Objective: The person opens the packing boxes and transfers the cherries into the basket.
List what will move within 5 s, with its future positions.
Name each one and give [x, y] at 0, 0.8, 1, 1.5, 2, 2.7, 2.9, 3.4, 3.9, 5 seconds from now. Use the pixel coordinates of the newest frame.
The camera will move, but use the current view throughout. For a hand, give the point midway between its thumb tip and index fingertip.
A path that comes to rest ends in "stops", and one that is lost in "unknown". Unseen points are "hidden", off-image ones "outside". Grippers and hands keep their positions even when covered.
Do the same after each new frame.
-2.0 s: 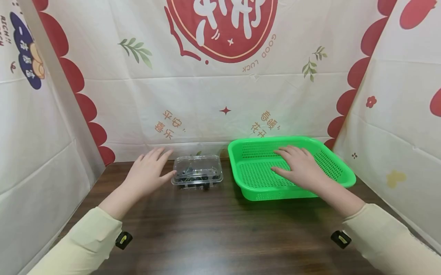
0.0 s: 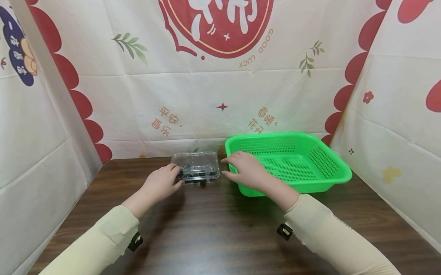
clear plastic box of cherries: [196, 167] [197, 171] [197, 172] [199, 177] [198, 180] stops
left hand: [188, 176] [187, 181] [187, 182] [188, 188] [190, 192] [189, 191] [190, 184] [189, 172] [189, 169] [182, 178]
right hand: [229, 167] [224, 176] [223, 179] [221, 187] [222, 189] [224, 191] [224, 190] [212, 195] stops

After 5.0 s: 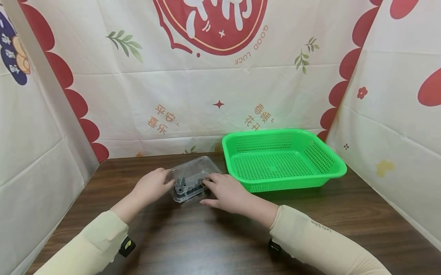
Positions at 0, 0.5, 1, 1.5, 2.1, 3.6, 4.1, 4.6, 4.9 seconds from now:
left hand: [180, 176] [178, 181] [178, 188] [180, 191] [182, 191] [199, 194] [191, 185] [185, 179] [185, 175]
right hand: [209, 191] [209, 188] [208, 187] [205, 188] [207, 189] [215, 184] [209, 190] [203, 197] [200, 197]

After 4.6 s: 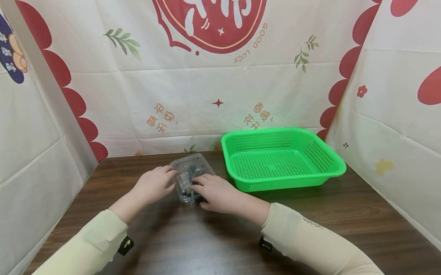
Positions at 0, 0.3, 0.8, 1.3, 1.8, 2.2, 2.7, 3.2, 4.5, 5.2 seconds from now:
right hand: [202, 196] [199, 197] [200, 197] [201, 197] [202, 194] [205, 192] [210, 189] [209, 185] [211, 182] [212, 179]

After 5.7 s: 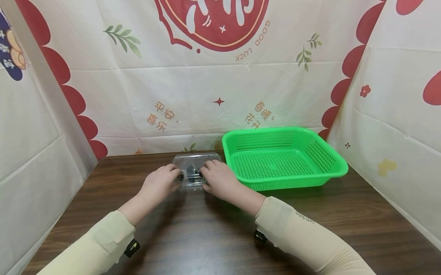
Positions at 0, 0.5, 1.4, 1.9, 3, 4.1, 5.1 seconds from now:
left hand: [187, 180] [184, 173] [176, 174] [176, 180] [182, 186] stops
right hand: [209, 178] [203, 180] [190, 180] [186, 181] [187, 184] [186, 189] [186, 194]

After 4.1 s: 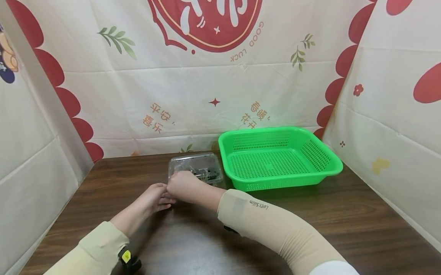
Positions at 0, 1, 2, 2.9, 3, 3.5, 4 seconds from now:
clear plastic box of cherries: [196, 171] [196, 171] [194, 170] [190, 171] [189, 171] stops
left hand: [178, 189] [178, 190] [179, 186] [173, 187] [173, 187] stops
right hand: [183, 190] [183, 195] [182, 184] [196, 181] [198, 181] [209, 180] [220, 178]

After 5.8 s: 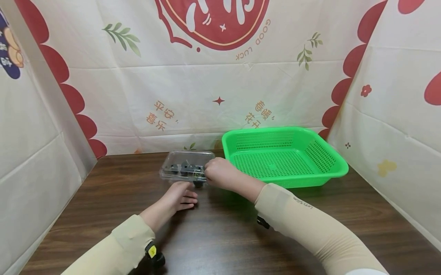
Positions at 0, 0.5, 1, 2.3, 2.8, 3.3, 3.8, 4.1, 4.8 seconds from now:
left hand: [199, 185] [207, 185] [208, 184] [206, 180] [207, 180] [207, 183] [209, 185] [210, 185] [195, 186]
right hand: [218, 178] [215, 179] [211, 182] [209, 182] [208, 184] [207, 185] [210, 187] [212, 186] [219, 181]

